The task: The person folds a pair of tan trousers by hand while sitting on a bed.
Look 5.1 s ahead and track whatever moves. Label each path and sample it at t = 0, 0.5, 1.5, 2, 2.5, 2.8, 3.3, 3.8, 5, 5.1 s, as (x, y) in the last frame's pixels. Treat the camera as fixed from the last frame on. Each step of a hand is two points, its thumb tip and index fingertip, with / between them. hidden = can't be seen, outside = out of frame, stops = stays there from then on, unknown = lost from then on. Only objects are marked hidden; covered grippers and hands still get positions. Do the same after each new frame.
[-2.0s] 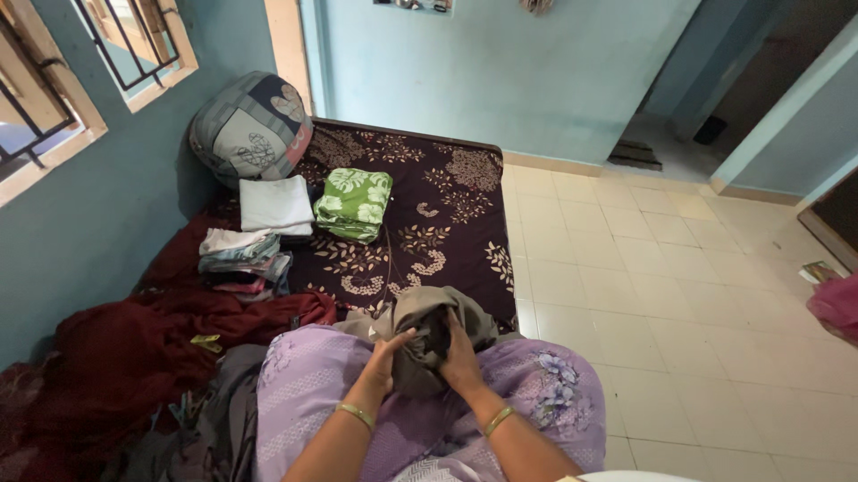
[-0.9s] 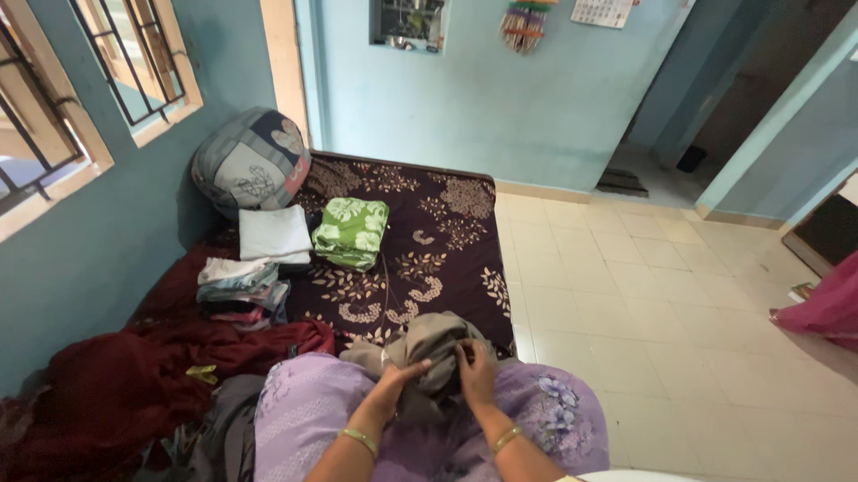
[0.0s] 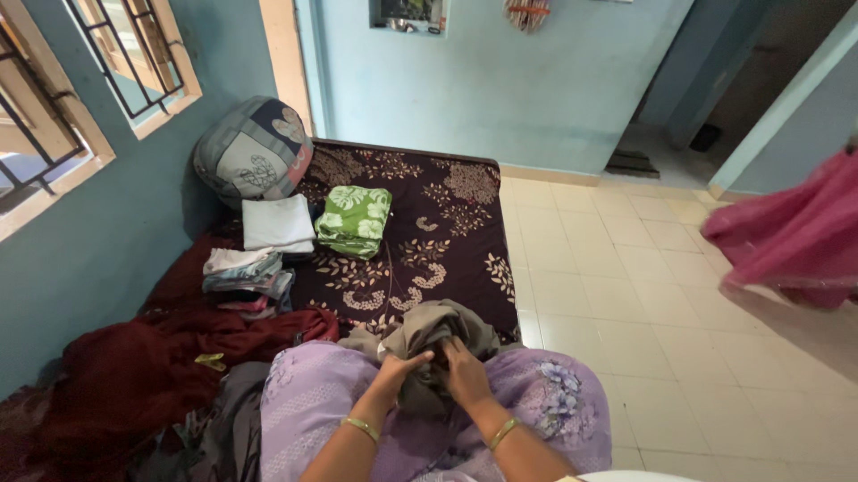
left hand: (427, 357)/(426, 349) (425, 363)/(423, 352) (411, 349)/(410, 350) (421, 354)/(431, 350) (420, 358)/(422, 352) (413, 352)/(419, 346) (417, 354)/(413, 356) (415, 348)/(413, 353) (429, 360)/(428, 353) (428, 360)/(426, 353)
right hand: (436, 365)/(443, 340) (438, 366)/(444, 347) (447, 346)/(447, 343) (454, 344)/(452, 335) (459, 340)/(449, 336) (444, 356)/(447, 338) (466, 345)/(462, 332) (440, 358)/(436, 352) (443, 357)/(440, 345) (444, 352)/(443, 343)

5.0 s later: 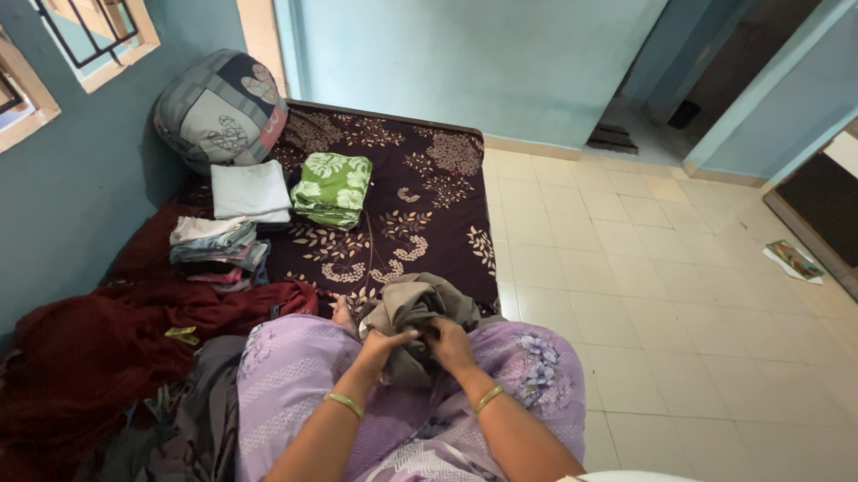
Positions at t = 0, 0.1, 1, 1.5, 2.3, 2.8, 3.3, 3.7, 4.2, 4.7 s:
right hand: (425, 333)/(422, 321) (425, 328)/(425, 319) (420, 329)/(419, 325) (424, 322)/(427, 320) (430, 318)/(429, 313) (429, 327)/(427, 319) (431, 327)/(429, 323) (429, 327)/(428, 321) (493, 292)/(493, 288) (455, 304)/(452, 302)

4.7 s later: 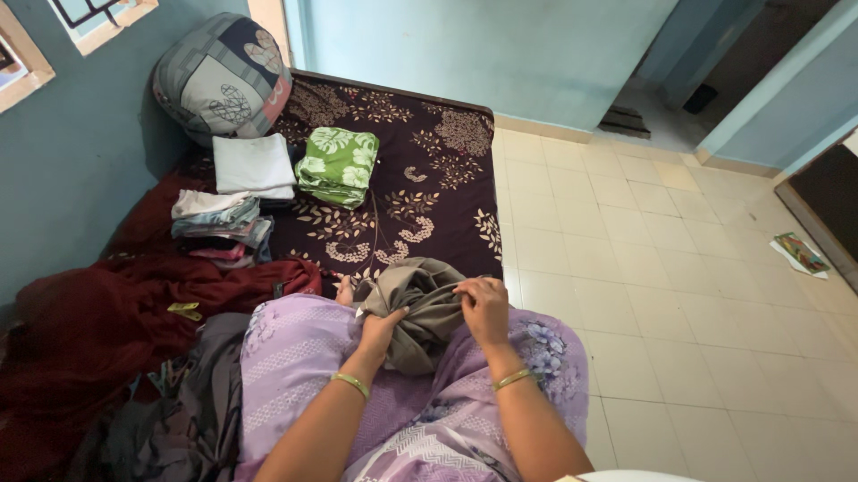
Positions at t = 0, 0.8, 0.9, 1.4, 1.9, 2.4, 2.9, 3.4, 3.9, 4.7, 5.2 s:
left hand: (404, 308)/(401, 303) (404, 307)/(402, 304) (402, 306)/(400, 303) (402, 307)/(398, 302) (402, 309)/(400, 303) (404, 309)/(402, 304) (406, 308)/(402, 303) (425, 308)/(386, 274) (404, 299)/(406, 298) (374, 291)/(377, 290) (396, 299)/(392, 290)
right hand: (463, 291)/(460, 289) (504, 275)/(497, 274) (493, 281)/(484, 283) (468, 297)/(467, 288) (488, 281)/(488, 271) (496, 294)/(491, 273) (500, 274)/(507, 274) (463, 293)/(462, 288) (429, 317)/(434, 294) (449, 318)/(449, 308) (477, 282)/(478, 272)

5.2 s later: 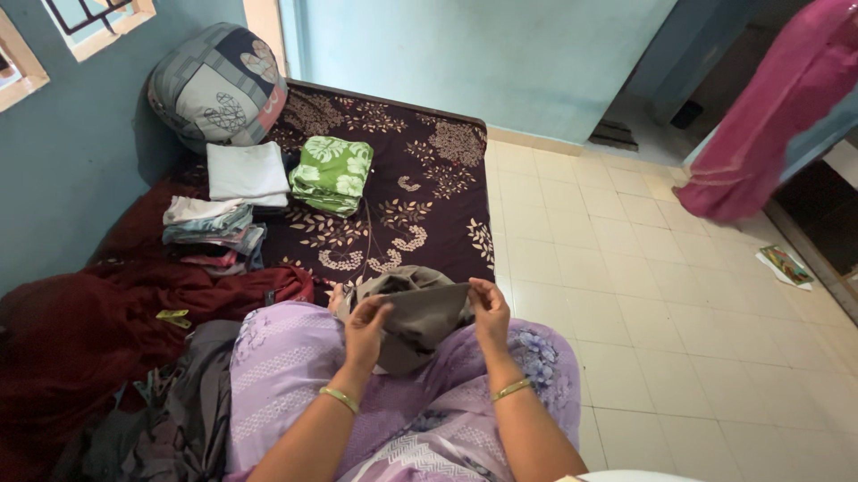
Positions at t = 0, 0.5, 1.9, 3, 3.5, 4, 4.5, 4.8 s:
tan trousers: (413, 313) (411, 312) (416, 309) (433, 310) (438, 314) stops
left hand: (389, 308)/(386, 298) (406, 317)/(406, 308) (423, 326)/(418, 322) (424, 327)/(422, 320) (418, 327)/(416, 306) (411, 326)/(413, 312) (381, 304)/(344, 282) (393, 318)/(350, 326)
right hand: (470, 290)/(471, 281) (461, 294)/(465, 284) (479, 290)/(477, 287) (441, 328)/(441, 315) (467, 317)/(469, 315) (511, 307)/(509, 307) (526, 307)/(522, 309) (524, 304)/(520, 306)

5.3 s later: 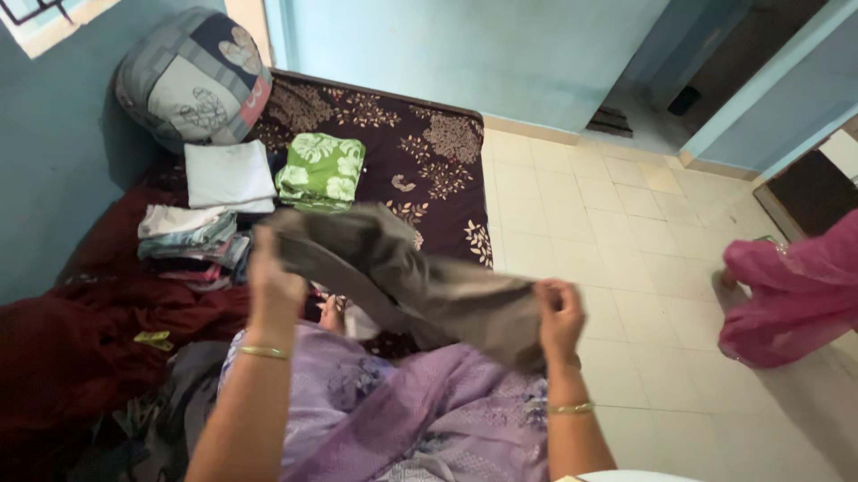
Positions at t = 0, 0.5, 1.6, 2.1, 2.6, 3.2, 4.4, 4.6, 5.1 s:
tan trousers: (409, 287) (380, 286) (363, 288) (367, 275) (372, 272) (376, 276) (369, 286) (366, 290) (379, 295)
left hand: (259, 226)/(278, 217) (267, 263)/(254, 255) (367, 297)/(366, 294) (389, 285)/(397, 275) (421, 282)/(421, 273) (398, 284)/(390, 274) (425, 304)/(422, 300) (427, 322)/(422, 317) (358, 302)/(363, 293)
right hand: (539, 285)/(545, 284) (532, 287)/(538, 285) (527, 290)/(532, 291) (531, 286)/(535, 287) (529, 284)/(533, 286) (518, 284)/(523, 282) (452, 301)/(457, 289) (421, 329)/(425, 307) (435, 319)/(437, 313)

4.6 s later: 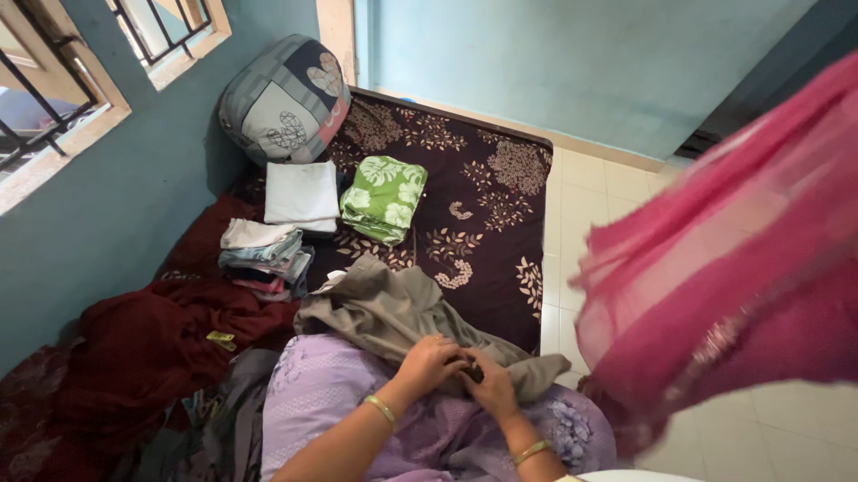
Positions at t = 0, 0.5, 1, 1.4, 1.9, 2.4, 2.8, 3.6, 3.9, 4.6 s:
tan trousers: (409, 324) (421, 330) (447, 342) (454, 336) (443, 337) (469, 336) (470, 331) (474, 339) (479, 332) (472, 349)
left hand: (463, 365)/(460, 359) (401, 331)/(407, 323) (410, 302)/(416, 292) (401, 301)/(389, 288) (386, 286)/(390, 294) (424, 295)/(423, 295) (471, 377)/(471, 355) (453, 368)/(444, 352) (473, 378)/(466, 359) (401, 332)/(403, 327)
right hand: (457, 371)/(464, 349) (472, 364)/(475, 358) (534, 344)/(535, 342) (538, 336)/(540, 336) (529, 335)/(532, 336) (534, 333)/(550, 320) (465, 377)/(474, 332) (550, 342)/(573, 329) (491, 366)/(486, 339) (539, 372)/(530, 375)

